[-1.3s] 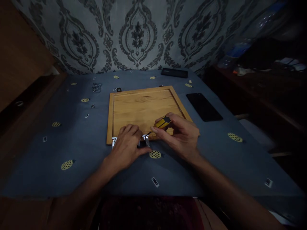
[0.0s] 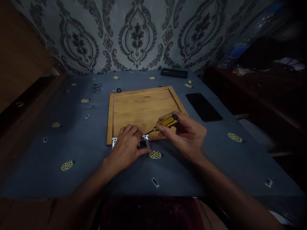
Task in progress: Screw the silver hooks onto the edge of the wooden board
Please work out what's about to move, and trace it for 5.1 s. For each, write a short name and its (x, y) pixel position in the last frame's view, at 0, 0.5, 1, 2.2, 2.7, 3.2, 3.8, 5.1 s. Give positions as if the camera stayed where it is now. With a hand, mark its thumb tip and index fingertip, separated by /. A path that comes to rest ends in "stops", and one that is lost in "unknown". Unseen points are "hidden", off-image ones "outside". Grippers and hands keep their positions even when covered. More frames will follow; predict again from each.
yellow and black screwdriver: (164, 124) (162, 124) (159, 127) (158, 127) (159, 130) (162, 126) (161, 124) (161, 128)
left hand: (151, 149)/(143, 140) (151, 149)/(144, 139) (150, 150)/(144, 137) (150, 150)/(143, 138) (150, 150)/(143, 139) (151, 149)/(145, 137) (150, 149)/(144, 137) (149, 152)/(142, 131)
right hand: (155, 124)/(162, 128) (151, 125)/(159, 129) (148, 130)/(154, 128) (147, 128)/(154, 133) (147, 130)/(157, 135) (151, 126)/(157, 132) (150, 125)/(157, 132) (150, 129)/(150, 126)

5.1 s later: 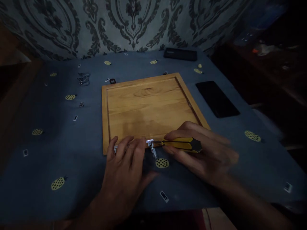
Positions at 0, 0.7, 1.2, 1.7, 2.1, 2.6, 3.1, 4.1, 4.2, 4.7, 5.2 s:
yellow and black screwdriver: (177, 144) (180, 139) (181, 139) (183, 140) (184, 139) (183, 142) (181, 141) stops
left hand: (157, 166)/(147, 141) (157, 152)/(151, 132) (156, 151)/(153, 132) (151, 158)/(144, 134) (126, 149)/(124, 135) (153, 160)/(149, 139) (153, 193)/(157, 197) (161, 158)/(149, 136) (160, 157)/(149, 136) (153, 154)/(148, 135) (156, 159)/(147, 138)
right hand: (160, 144)/(160, 141) (165, 138)/(166, 137) (166, 138)/(167, 135) (164, 138)/(166, 136) (166, 138)/(168, 137) (164, 143)/(166, 140) (166, 143)/(167, 140) (167, 137)/(170, 140) stops

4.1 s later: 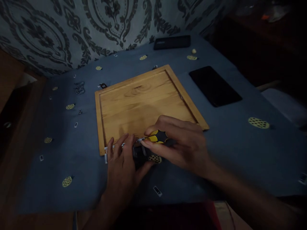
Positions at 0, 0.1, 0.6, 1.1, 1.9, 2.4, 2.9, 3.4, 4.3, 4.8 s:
left hand: (150, 155)/(135, 136) (149, 154)/(135, 136) (143, 151)/(134, 134) (145, 157)/(134, 137) (144, 153)/(135, 132) (145, 151)/(135, 130) (144, 152)/(136, 131) (125, 145)/(116, 128) (96, 136)/(92, 131) (108, 141)/(102, 132)

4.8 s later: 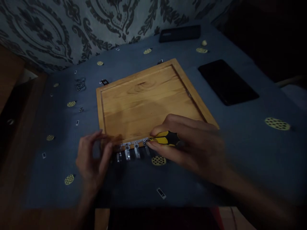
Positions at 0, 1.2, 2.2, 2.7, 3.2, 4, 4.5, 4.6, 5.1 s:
yellow and black screwdriver: (163, 138) (164, 136) (162, 134) (159, 136) (156, 138) (155, 141) (155, 144) (155, 144) (154, 148)
left hand: (110, 140)/(103, 131) (151, 151)/(139, 131) (72, 131)/(71, 126) (71, 123)/(75, 118) (75, 119)/(81, 112) (77, 117)/(82, 112) stops
right hand: (147, 139)/(151, 138) (147, 137)/(150, 135) (151, 130)/(154, 136) unknown

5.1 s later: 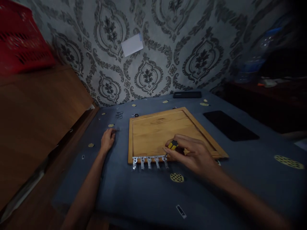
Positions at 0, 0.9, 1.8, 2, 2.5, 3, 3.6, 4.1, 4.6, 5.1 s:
left hand: (113, 134)/(116, 130) (115, 132)/(116, 132) (115, 131)/(116, 131) (114, 131)/(115, 131) (113, 132)/(114, 132) (112, 132)/(114, 131) (117, 131)/(115, 130) (117, 131)/(114, 131) (117, 134)/(116, 136) (143, 140)/(138, 138)

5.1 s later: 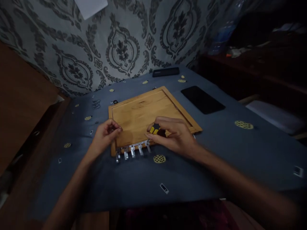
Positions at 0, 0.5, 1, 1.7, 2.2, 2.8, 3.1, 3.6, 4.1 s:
left hand: (123, 130)/(118, 129) (141, 143)/(141, 143) (147, 141)/(148, 142) (149, 139)/(142, 148) (148, 140)/(144, 147) (145, 141)/(142, 149) (144, 142)/(142, 150) (145, 142)/(147, 145) (148, 150)/(144, 138)
right hand: (144, 134)/(150, 136) (145, 133)/(150, 136) (150, 128)/(166, 137) (154, 125)/(163, 135) (151, 128)/(161, 136) (150, 131)/(161, 136) (150, 130)/(158, 135) (153, 128)/(162, 135) (150, 130)/(164, 137)

